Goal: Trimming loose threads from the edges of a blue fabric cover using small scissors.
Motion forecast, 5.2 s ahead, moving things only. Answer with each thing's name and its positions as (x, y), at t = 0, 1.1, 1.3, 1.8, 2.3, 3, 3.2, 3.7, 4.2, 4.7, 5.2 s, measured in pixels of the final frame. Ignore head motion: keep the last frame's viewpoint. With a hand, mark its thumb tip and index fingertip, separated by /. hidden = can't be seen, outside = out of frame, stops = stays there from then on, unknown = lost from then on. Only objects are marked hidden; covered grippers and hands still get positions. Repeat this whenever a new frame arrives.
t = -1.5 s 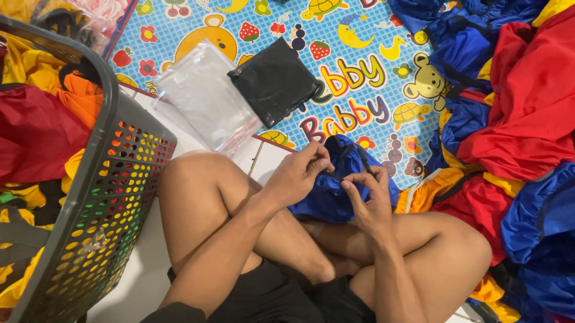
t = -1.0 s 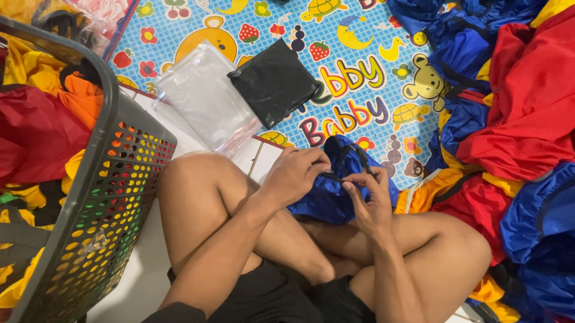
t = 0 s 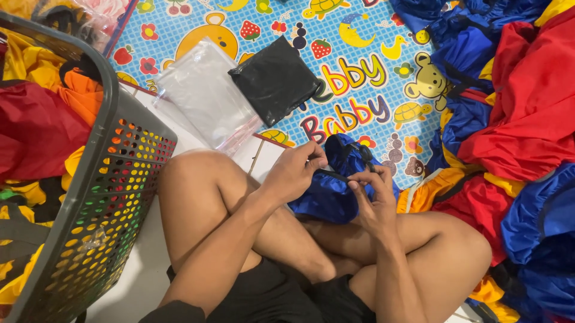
small black-handled scissors: (369, 169) (382, 167) (381, 171) (369, 193) (362, 183) (358, 178) (358, 177) (356, 177) (358, 177) (360, 186) (365, 170)
left hand: (327, 162)/(322, 165) (326, 157)/(327, 165) (325, 156)/(327, 164) (327, 158)/(330, 167) (329, 159)/(332, 167) (329, 158)/(332, 166) (328, 163)/(331, 167) (330, 158)/(333, 167) (329, 156)/(332, 165) (324, 154)/(329, 162) (277, 143)/(268, 145)
right hand: (351, 181)/(349, 177) (403, 176)/(376, 176) (389, 178)/(386, 170) (363, 216)/(382, 180) (373, 201)/(366, 172) (375, 192)/(362, 166) (377, 195)/(362, 163) (374, 182)/(361, 163) (377, 179)/(363, 166) (364, 214)/(362, 171) (359, 182)/(368, 154)

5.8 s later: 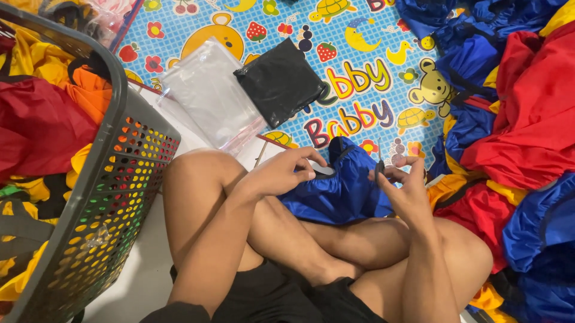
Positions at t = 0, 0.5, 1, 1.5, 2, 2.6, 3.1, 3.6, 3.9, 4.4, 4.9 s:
small black-handled scissors: (379, 167) (410, 149) (377, 167) (372, 167) (364, 166) (380, 155) (377, 171) (351, 170) (351, 173) (378, 154) (375, 152)
left hand: (310, 174)/(323, 168) (329, 174)/(345, 153) (343, 179)/(348, 159) (345, 180)/(345, 164) (346, 181)/(346, 180) (342, 171)/(342, 171) (337, 169)/(336, 169) (330, 171)/(330, 173) stops
right hand: (376, 176)/(397, 164) (416, 160)/(419, 156) (354, 183)/(365, 168) (357, 177)/(359, 172) (356, 173)/(357, 170) (404, 164)/(392, 152) (371, 168)/(369, 181) (346, 180)/(349, 174) (342, 180)/(345, 178) (383, 148)/(386, 147) (366, 156)/(368, 151)

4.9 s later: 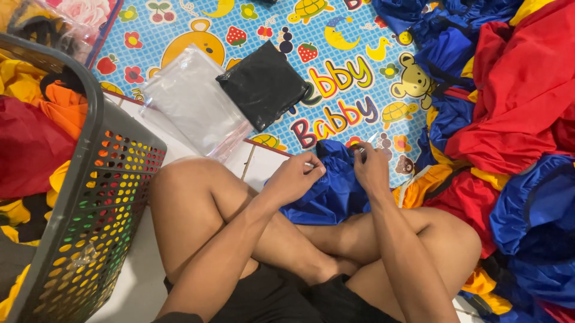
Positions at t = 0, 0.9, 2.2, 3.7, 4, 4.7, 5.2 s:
blue fabric cover with black elastic trim: (332, 190) (332, 190) (332, 190) (320, 197) (319, 190) (340, 192) (339, 190)
small black-handled scissors: (364, 149) (382, 163) (338, 191) (322, 157) (341, 155) (354, 161) (381, 150)
left hand: (320, 170)/(321, 171) (320, 169)/(321, 172) (314, 164)/(315, 166) (309, 156)/(312, 161) (267, 138)/(266, 152) (325, 166)/(316, 182) (316, 183)/(320, 182)
right hand: (355, 153)/(357, 149) (378, 170)/(402, 161) (342, 209)/(350, 204) (317, 185)/(329, 164) (338, 177)/(346, 158) (352, 172)/(360, 168) (372, 156)/(385, 166)

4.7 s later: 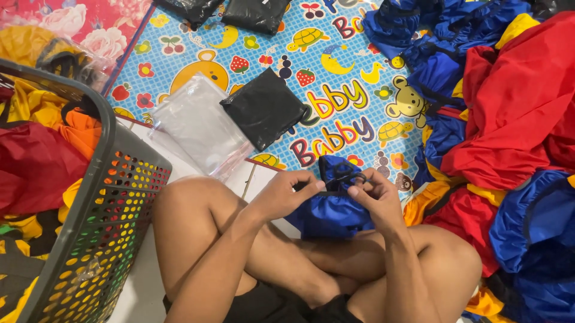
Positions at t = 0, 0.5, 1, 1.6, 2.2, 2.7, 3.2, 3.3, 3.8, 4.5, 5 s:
blue fabric cover with black elastic trim: (331, 206) (329, 204) (321, 210) (333, 202) (329, 197) (326, 196) (324, 196) (325, 197) (320, 196) stops
small black-handled scissors: (352, 178) (377, 167) (351, 174) (415, 158) (410, 161) (400, 163) (364, 167) (368, 168) (363, 172) (380, 176) (371, 173)
left hand: (323, 183)/(315, 199) (314, 199)/(318, 198) (329, 202)/(329, 189) (312, 184)/(305, 198) (306, 185)/(312, 193) (316, 191)/(320, 199) (325, 203)/(310, 195) (322, 202)/(311, 196) (314, 199)/(311, 190) (330, 194)/(334, 186) (325, 186)/(328, 192)
right hand: (351, 189)/(358, 185) (369, 173)/(382, 183) (334, 187)/(341, 178) (403, 168)/(416, 176) (399, 169)/(406, 176) (382, 171)/(388, 173) (351, 186)/(357, 184) (354, 186)/(362, 184) (346, 197)/(358, 189) (349, 203)/(371, 194) (337, 207)/(360, 193)

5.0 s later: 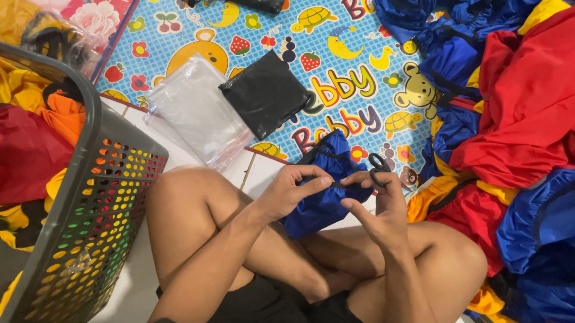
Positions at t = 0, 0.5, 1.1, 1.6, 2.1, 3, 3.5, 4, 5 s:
small black-handled scissors: (379, 169) (376, 172) (374, 169) (373, 167) (371, 169) (394, 177) (382, 171) (352, 194) (338, 190)
left hand: (330, 180)/(333, 187) (333, 188)/(339, 185) (332, 194)/(335, 190) (336, 195)/(338, 189) (336, 192)/(338, 184) (330, 180)/(333, 179) (333, 187)/(332, 187) (329, 185)/(332, 181) (323, 170)/(321, 167)
right hand: (342, 202)/(366, 189) (344, 196)/(362, 191) (344, 198)/(364, 185) (342, 198)/(360, 184) (346, 190)/(365, 184) (409, 178)/(385, 149) (359, 182)/(361, 171) (348, 212)/(359, 204) (333, 211)/(347, 209)

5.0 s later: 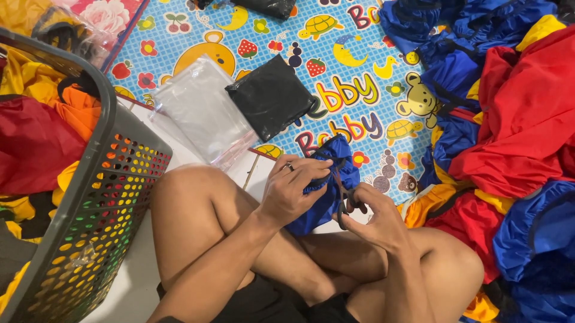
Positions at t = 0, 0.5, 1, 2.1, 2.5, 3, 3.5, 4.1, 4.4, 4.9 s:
blue fabric cover with black elastic trim: (322, 194) (322, 196) (323, 195) (328, 190) (328, 194) (341, 198) (366, 206) stops
small black-handled scissors: (342, 194) (340, 192) (340, 192) (409, 166) (369, 171) (407, 165) (483, 173) (473, 171) (473, 171) (479, 172)
left hand: (330, 174)/(328, 171) (332, 176)/(329, 175) (329, 177)/(329, 174) (334, 200)/(347, 163) (333, 206)/(347, 187) (336, 204)/(338, 197) (324, 200)/(320, 192) (305, 193)/(330, 180) (311, 197)/(329, 178) (325, 200)/(335, 191)
right hand: (337, 215)/(351, 213) (335, 213)/(347, 213) (337, 211)/(350, 212) (392, 182)/(396, 165) (350, 189)/(368, 179) (392, 176)/(412, 174) (473, 184)/(491, 190) (462, 178)/(478, 183) (462, 178)/(477, 183) (468, 179)/(484, 184)

